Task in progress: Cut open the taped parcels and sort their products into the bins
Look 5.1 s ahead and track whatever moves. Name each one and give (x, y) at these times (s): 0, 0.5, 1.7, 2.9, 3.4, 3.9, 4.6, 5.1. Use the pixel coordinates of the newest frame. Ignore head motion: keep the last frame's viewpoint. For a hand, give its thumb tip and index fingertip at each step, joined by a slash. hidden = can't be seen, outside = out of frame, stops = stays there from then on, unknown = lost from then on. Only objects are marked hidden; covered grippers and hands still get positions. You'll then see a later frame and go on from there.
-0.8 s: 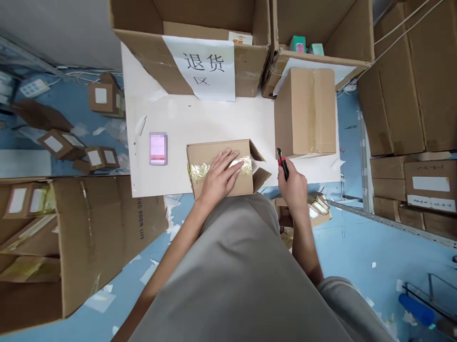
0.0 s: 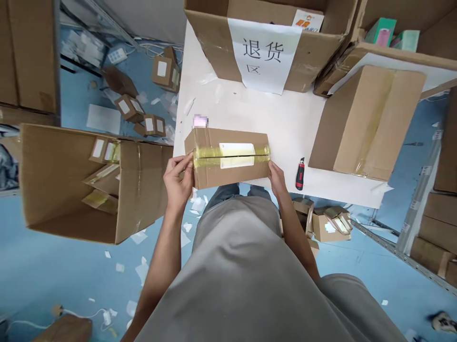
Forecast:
cardboard parcel with yellowish tape: (228, 157) (252, 141) (255, 138) (250, 143) (246, 141) (245, 141) (239, 141) (239, 141)
green and pink product box: hidden hidden (262, 139) (262, 139) (262, 139) (265, 142) (256, 140) (251, 125)
left hand: (191, 162)/(194, 154) (212, 140)/(216, 135) (224, 164)/(221, 136) (221, 147)/(215, 133) (245, 148)/(250, 133) (255, 143)/(260, 136) (232, 139)/(246, 125) (231, 117)/(243, 114)
right hand: (271, 160)/(263, 160) (284, 164)/(285, 159) (264, 139)/(279, 115) (267, 168)/(284, 150) (265, 168)/(285, 149) (264, 167)/(283, 150) (263, 155)/(265, 125) (248, 145)/(251, 145)

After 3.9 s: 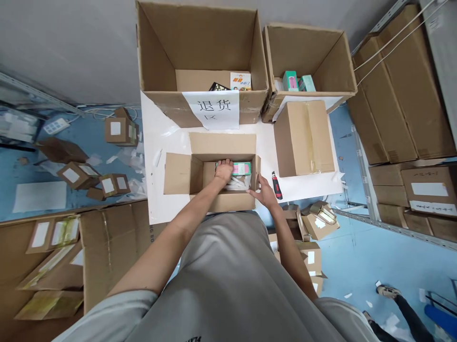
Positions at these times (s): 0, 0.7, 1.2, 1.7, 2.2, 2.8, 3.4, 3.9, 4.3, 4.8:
cardboard parcel with yellowish tape: (221, 173) (216, 176) (216, 176) (216, 176) (216, 176) (216, 176) (216, 176) (221, 174) (227, 174) (229, 179)
green and pink product box: (239, 168) (233, 170) (227, 160) (224, 161) (237, 158) (261, 150) (308, 47) hidden hidden hidden
left hand: (231, 172)/(233, 165) (210, 177)/(219, 163) (206, 162)/(214, 156) (217, 164)/(215, 159) (234, 160)/(224, 154) (262, 161)/(251, 150) (280, 104)/(270, 83) (172, 187)/(161, 187) (202, 184)/(197, 180) (184, 201)/(191, 190)
right hand: (245, 190)/(255, 171) (241, 181)/(234, 158) (226, 178)/(228, 177) (222, 188)/(237, 168) (227, 187)/(238, 165) (268, 172)/(265, 164) (311, 97)/(305, 90) unknown

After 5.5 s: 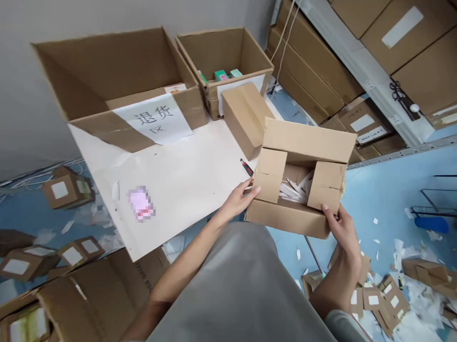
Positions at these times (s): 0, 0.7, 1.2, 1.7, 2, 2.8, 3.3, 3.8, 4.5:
larger cardboard parcel with clear tape: (248, 117) (248, 117) (252, 116) (242, 121) (227, 133) (197, 149) (178, 163) (189, 164) (187, 162)
left hand: (262, 188)/(263, 178) (278, 167)/(275, 164) (240, 166)/(238, 166) (236, 155)/(230, 149) (207, 161)/(202, 155) (184, 192)/(178, 180) (166, 201)/(158, 194) (159, 188)/(158, 185) (169, 201)/(167, 197)
right hand: (324, 204)/(322, 201) (305, 156)/(307, 152) (259, 133)/(275, 124) (246, 146)/(263, 138) (226, 168)/(239, 154) (232, 137)/(237, 135) (222, 170)/(223, 165) (226, 155)/(224, 152) (230, 167)/(231, 168)

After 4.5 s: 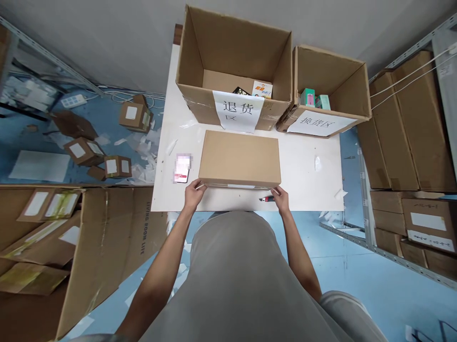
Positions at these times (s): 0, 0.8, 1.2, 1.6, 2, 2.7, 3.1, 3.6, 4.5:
red and black utility knife: (268, 199) (268, 199) (268, 199) (268, 199) (268, 199) (268, 199) (268, 199) (268, 199) (298, 198)
larger cardboard parcel with clear tape: (240, 161) (245, 171) (261, 171) (253, 172) (229, 169) (243, 169) (247, 176) (257, 169) (256, 164)
left hand: (207, 184)/(206, 179) (205, 173)/(204, 171) (255, 187)/(256, 177) (218, 172)/(217, 173) (186, 171)/(183, 168) (207, 172)/(201, 170) (213, 178)/(208, 172) (224, 171)/(219, 167) (225, 165)/(221, 162)
right hand: (271, 187)/(270, 186) (285, 182)/(284, 181) (307, 185)/(301, 187) (294, 182)/(291, 185) (264, 179)/(264, 181) (277, 175)/(278, 171) (281, 179)/(283, 181) (296, 173)/(293, 174) (301, 192)/(298, 190)

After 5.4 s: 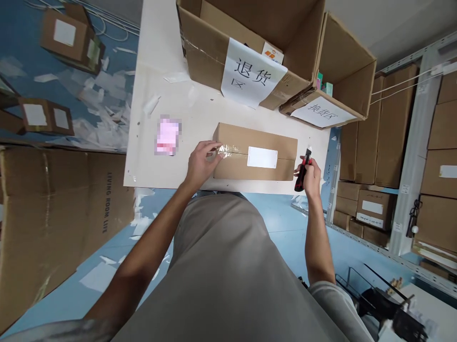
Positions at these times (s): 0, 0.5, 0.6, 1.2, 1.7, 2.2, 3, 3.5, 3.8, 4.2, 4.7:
red and black utility knife: (303, 170) (239, 155) (235, 155) (229, 152) (229, 151) (267, 155) (304, 159) (291, 167) (284, 173) (327, 166) (309, 163)
larger cardboard parcel with clear tape: (256, 154) (250, 152) (250, 152) (247, 151) (247, 151) (250, 152) (248, 153) (240, 149) (239, 144) (274, 142) (265, 149)
left hand: (223, 155)/(222, 145) (223, 158)/(224, 147) (223, 159)/(224, 147) (224, 159)/(225, 147) (224, 158)/(225, 146) (220, 156)/(222, 146) (221, 152)/(214, 143) (211, 149)/(203, 142) (197, 147)/(185, 143) (224, 152)/(220, 145) (226, 125)/(224, 120)
right hand: (306, 162)/(300, 159) (235, 156)/(238, 156) (232, 156)/(237, 156) (234, 154)/(236, 153) (232, 152)/(233, 152) (268, 156)/(267, 156) (300, 160)/(295, 160) (288, 156)/(285, 164) (281, 159)/(280, 168) (315, 155)/(311, 165) (299, 157)/(299, 162)

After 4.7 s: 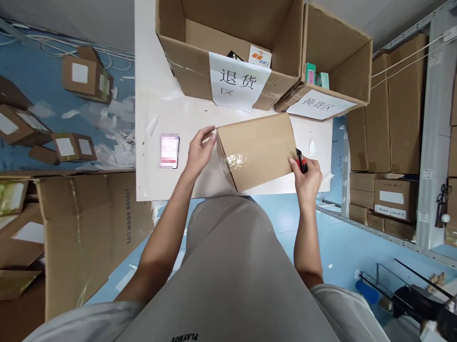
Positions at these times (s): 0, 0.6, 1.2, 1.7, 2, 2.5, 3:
red and black utility knife: (301, 161) (235, 168) (233, 180) (308, 165) (300, 170) (301, 164) (296, 162)
left hand: (216, 135)/(215, 129) (229, 136)/(226, 126) (227, 137)/(227, 127) (229, 137)/(221, 122) (238, 141)/(219, 116) (293, 156)/(289, 148) (291, 157)/(288, 149)
right hand: (292, 156)/(295, 160) (232, 170)/(228, 167) (236, 186)/(235, 184) (307, 159)/(305, 158) (299, 164)/(294, 162) (302, 167)/(293, 162) (297, 166)/(288, 161)

